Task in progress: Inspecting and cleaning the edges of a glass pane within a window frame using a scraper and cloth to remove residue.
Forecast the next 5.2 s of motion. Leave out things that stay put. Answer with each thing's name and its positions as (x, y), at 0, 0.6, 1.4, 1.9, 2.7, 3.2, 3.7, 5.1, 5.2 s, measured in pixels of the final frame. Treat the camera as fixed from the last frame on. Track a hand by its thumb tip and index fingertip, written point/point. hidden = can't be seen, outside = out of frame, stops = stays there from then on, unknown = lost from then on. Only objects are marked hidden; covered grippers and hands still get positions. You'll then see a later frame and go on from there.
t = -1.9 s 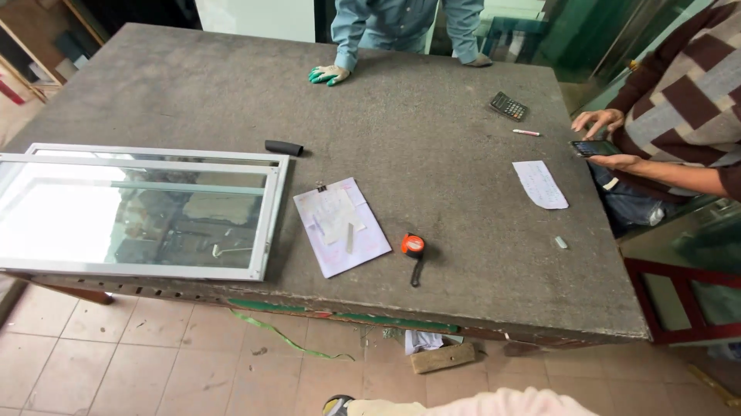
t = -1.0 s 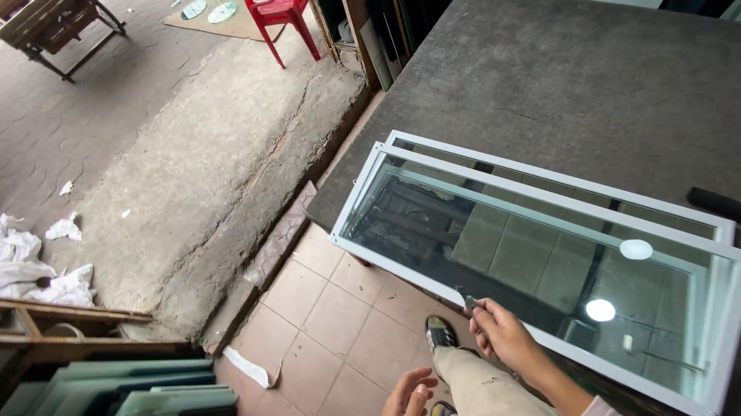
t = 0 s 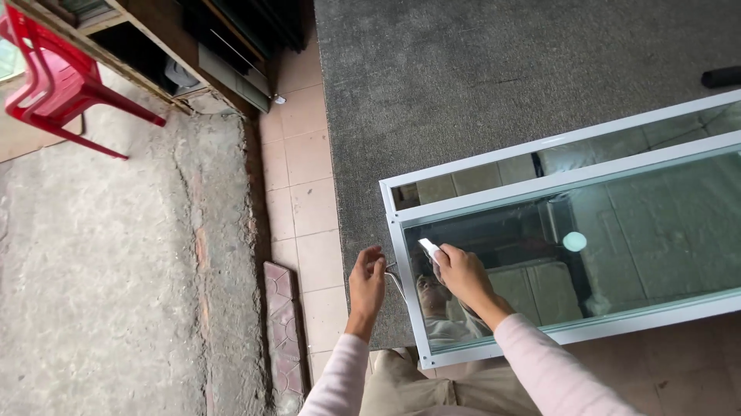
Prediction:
silver utility knife: (434, 253) (413, 237) (413, 248) (425, 295) (451, 355) (422, 238) (413, 239) (467, 345) (479, 332)
left hand: (383, 259)/(382, 247) (390, 236)/(396, 236) (392, 237)/(396, 236) (391, 238)/(395, 237) (391, 236)/(395, 236) (392, 240)/(397, 240) (392, 239)/(397, 239) (407, 273)/(403, 263) (420, 322)/(423, 316)
right hand: (436, 254)/(438, 256) (414, 241)/(421, 250) (415, 252)/(421, 258) (428, 299)/(435, 304) (453, 355)/(461, 360) (426, 244)/(429, 244) (416, 246)/(419, 247) (477, 352)/(479, 358) (489, 338)/(486, 332)

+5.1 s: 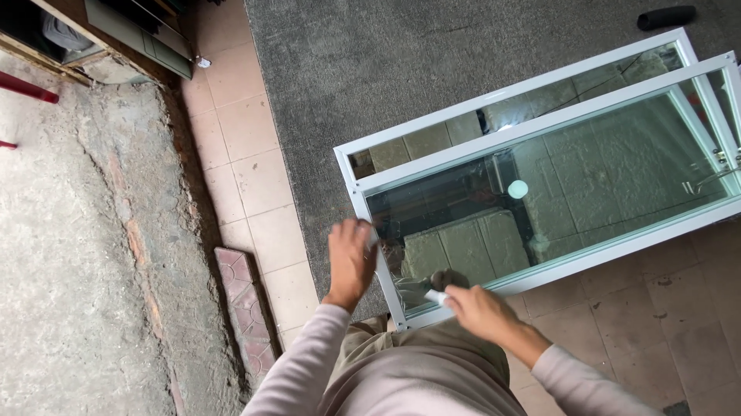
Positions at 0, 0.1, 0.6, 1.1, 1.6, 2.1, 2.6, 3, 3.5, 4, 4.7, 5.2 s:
silver utility knife: (440, 298) (451, 284) (441, 277) (379, 202) (378, 216) (379, 200) (372, 205) (371, 205) (372, 202) (374, 209) (416, 307) (441, 276)
left hand: (376, 237)/(371, 227) (393, 284)/(395, 277) (383, 271)/(382, 270) (362, 226)/(358, 215) stops
right hand: (451, 303)/(453, 309) (461, 289)/(458, 283) (445, 289)/(445, 281) (382, 212)/(386, 208) (380, 225)/(386, 225) (378, 209)/(389, 217) (373, 211)/(377, 208) (373, 214)/(377, 208) (373, 209)/(380, 213) (375, 214)/(384, 222) (418, 312)/(428, 317) (443, 279)/(446, 294)

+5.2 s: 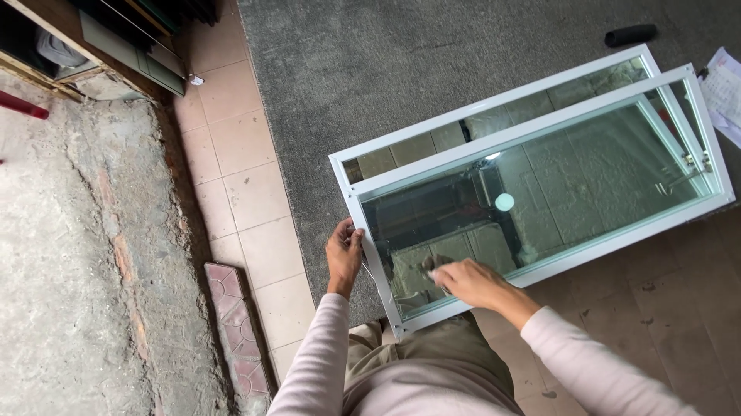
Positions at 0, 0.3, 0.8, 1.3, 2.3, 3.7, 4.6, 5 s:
silver utility knife: (438, 276) (387, 213) (376, 203) (377, 202) (457, 178) (376, 198) (392, 190) (425, 181)
right hand: (440, 278)/(443, 294) (384, 223)/(388, 209) (377, 209)/(381, 203) (379, 208)/(384, 200) (457, 189)/(463, 182) (377, 204)/(381, 197) (394, 195)/(400, 190) (425, 188)/(434, 182)

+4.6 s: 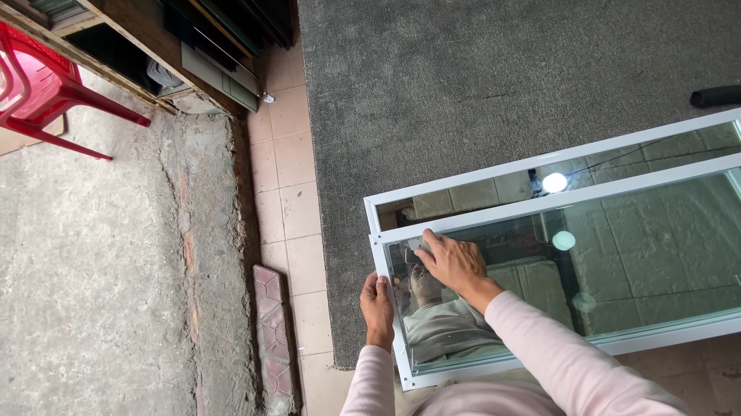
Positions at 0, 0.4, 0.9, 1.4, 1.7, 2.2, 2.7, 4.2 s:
silver utility knife: (420, 245) (456, 240) (507, 234) (582, 237) (464, 256) (408, 251) (417, 247) (588, 220)
right hand: (421, 251)/(428, 246) (455, 248)/(466, 241) (507, 241)/(516, 235) (582, 245)/(592, 245) (467, 263)/(468, 257) (409, 259)/(415, 249) (421, 252)/(430, 246) (592, 225)/(602, 228)

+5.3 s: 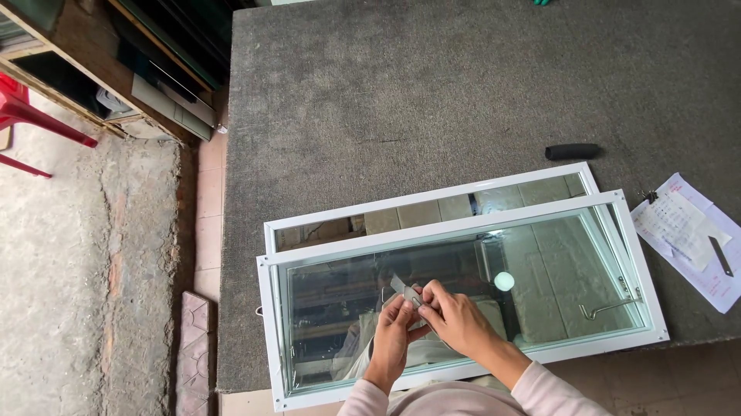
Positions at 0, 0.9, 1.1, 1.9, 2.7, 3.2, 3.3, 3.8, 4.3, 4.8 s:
silver utility knife: (413, 298) (402, 280) (386, 269) (381, 253) (418, 249) (470, 241) (478, 241) (558, 241) (454, 246) (459, 237)
left hand: (412, 300)/(423, 305) (383, 299)/(381, 289) (351, 287)/(352, 280) (344, 237)/(349, 241) (350, 242)/(347, 244) (347, 243)/(345, 244) (347, 243)/(345, 245) (364, 235)/(358, 242) (419, 222)/(412, 234) (421, 222)/(412, 236)
right hand: (421, 309)/(429, 305) (403, 284)/(418, 291) (385, 274)/(402, 274) (381, 261)/(392, 257) (419, 253)/(430, 258) (471, 246)/(481, 250) (480, 246)/(490, 251) (552, 249)/(564, 254) (457, 252)/(465, 252) (464, 243)/(474, 247)

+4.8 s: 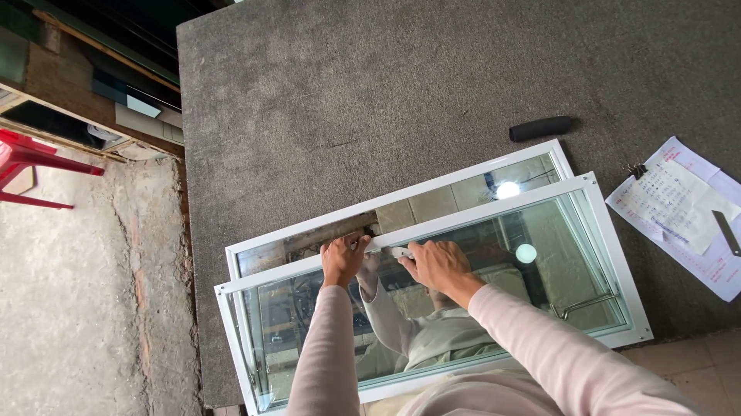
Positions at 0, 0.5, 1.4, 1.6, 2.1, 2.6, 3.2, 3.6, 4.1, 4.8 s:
silver utility knife: (402, 253) (458, 239) (569, 246) (558, 253) (560, 260) (562, 257) (527, 246) (498, 283) (459, 296) (450, 310)
left hand: (367, 237)/(362, 251) (368, 237)/(364, 252) (365, 251)/(362, 243) (364, 253)/(363, 243) (365, 253)/(364, 242) (364, 253)/(364, 243) (427, 263)/(425, 245) (472, 266)/(482, 256) (442, 277)/(480, 270) (430, 278)/(465, 291)
right hand: (406, 261)/(419, 261) (460, 245)/(475, 250) (567, 255)/(589, 261) (556, 263)/(577, 269) (557, 272)/(578, 277) (563, 270)/(583, 276) (523, 256)/(531, 246) (489, 262)/(476, 272) (465, 282)/(459, 282) (460, 307)/(452, 301)

